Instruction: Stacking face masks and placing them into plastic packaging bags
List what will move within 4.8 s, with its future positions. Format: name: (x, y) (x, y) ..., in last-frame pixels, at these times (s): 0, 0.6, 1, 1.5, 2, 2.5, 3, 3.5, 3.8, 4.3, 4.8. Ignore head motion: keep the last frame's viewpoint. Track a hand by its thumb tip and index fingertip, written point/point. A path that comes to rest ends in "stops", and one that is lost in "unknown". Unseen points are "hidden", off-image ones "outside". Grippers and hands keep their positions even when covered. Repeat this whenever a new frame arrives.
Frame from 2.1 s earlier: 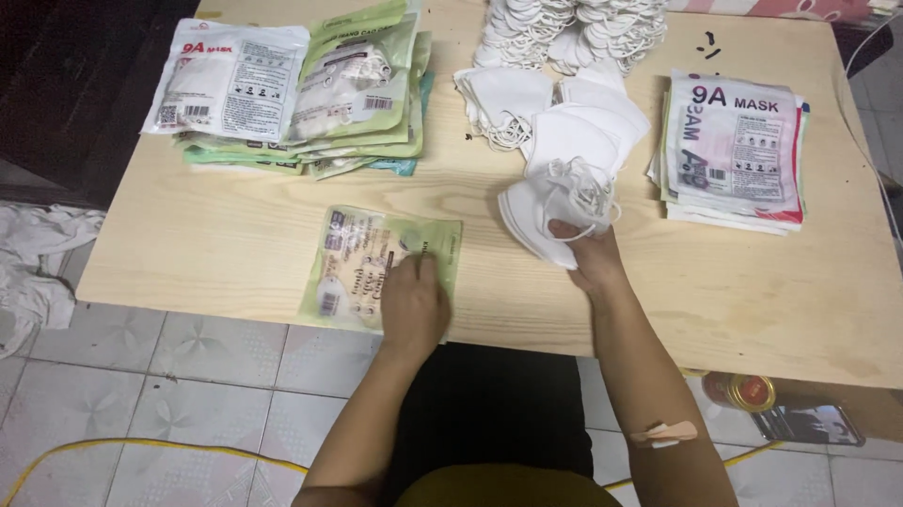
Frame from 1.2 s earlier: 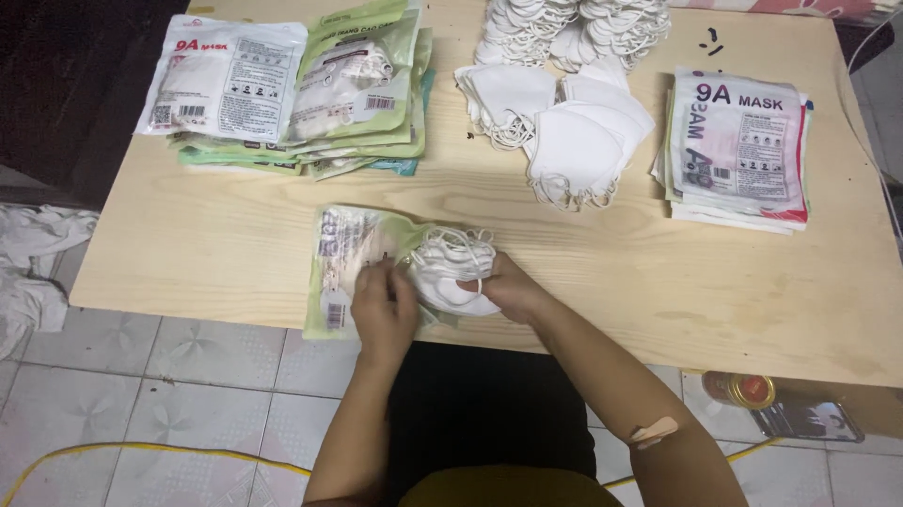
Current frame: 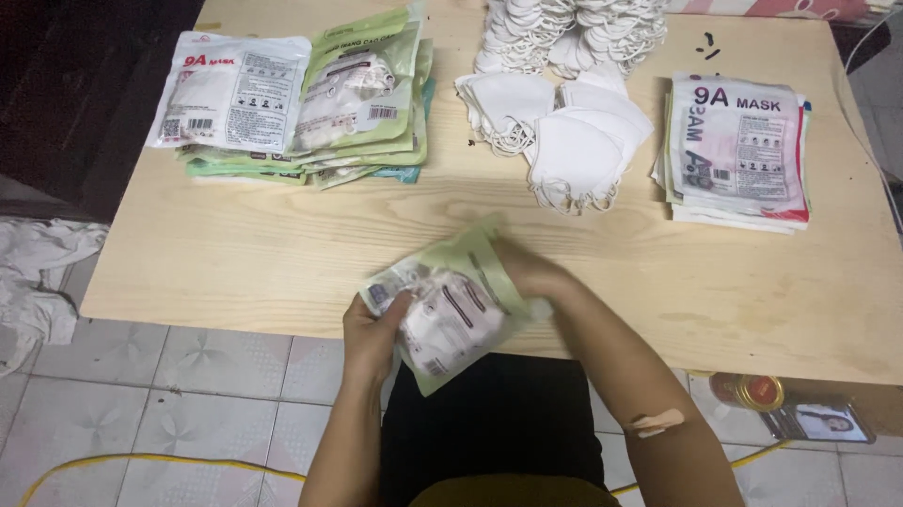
green plastic mask bag: (449, 304) (468, 288) (474, 296) (467, 295) (478, 269) (478, 280) (478, 292) (466, 283) (333, 244) (228, 82) (232, 73)
left hand: (410, 295)/(398, 286) (487, 313)/(473, 264) (472, 299)/(451, 259) (424, 321)/(387, 283) (454, 341)/(467, 311) (496, 314)/(481, 263) (456, 319)/(411, 278) (425, 311)/(382, 273) (302, 286)/(242, 275) (188, 80)/(177, 61) (167, 21)/outside
right hand: (485, 241)/(491, 214) (462, 307)/(457, 273) (476, 307)/(474, 273) (493, 325)/(501, 279) (547, 302)/(564, 265) (475, 287)/(473, 253) (517, 298)/(548, 255) (506, 310)/(549, 248) (478, 313)/(510, 245) (491, 310)/(494, 265) (495, 304)/(491, 288)

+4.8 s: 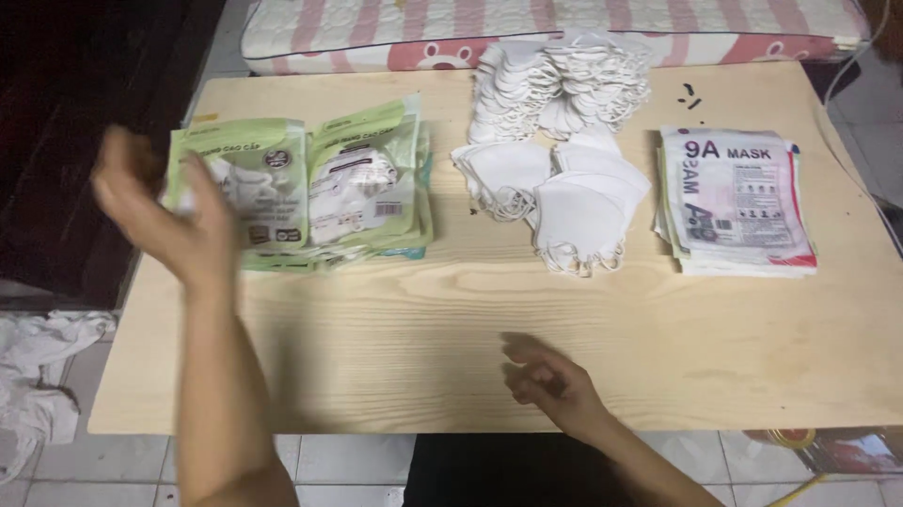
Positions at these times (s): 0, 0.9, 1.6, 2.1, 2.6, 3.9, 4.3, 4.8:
stack of white face masks: (581, 221) (584, 223) (575, 232) (585, 215) (631, 155) stops
stack of white face masks: (501, 176) (501, 176) (501, 176) (501, 176) (501, 176) (495, 195) (578, 199) (584, 200)
left hand: (180, 157)/(116, 132) (498, 259)/(493, 242) (516, 261)/(504, 246) (538, 272)/(529, 246) (503, 251)/(502, 237) (496, 250)/(497, 235) (499, 252)/(500, 237) (513, 252)/(513, 238)
right hand: (519, 381)/(513, 365) (579, 228)/(609, 147) (579, 221)/(599, 148) (584, 225)/(590, 165) (559, 167)/(553, 120) (492, 207)/(505, 162) (584, 208)/(597, 159) (583, 209)/(604, 174)

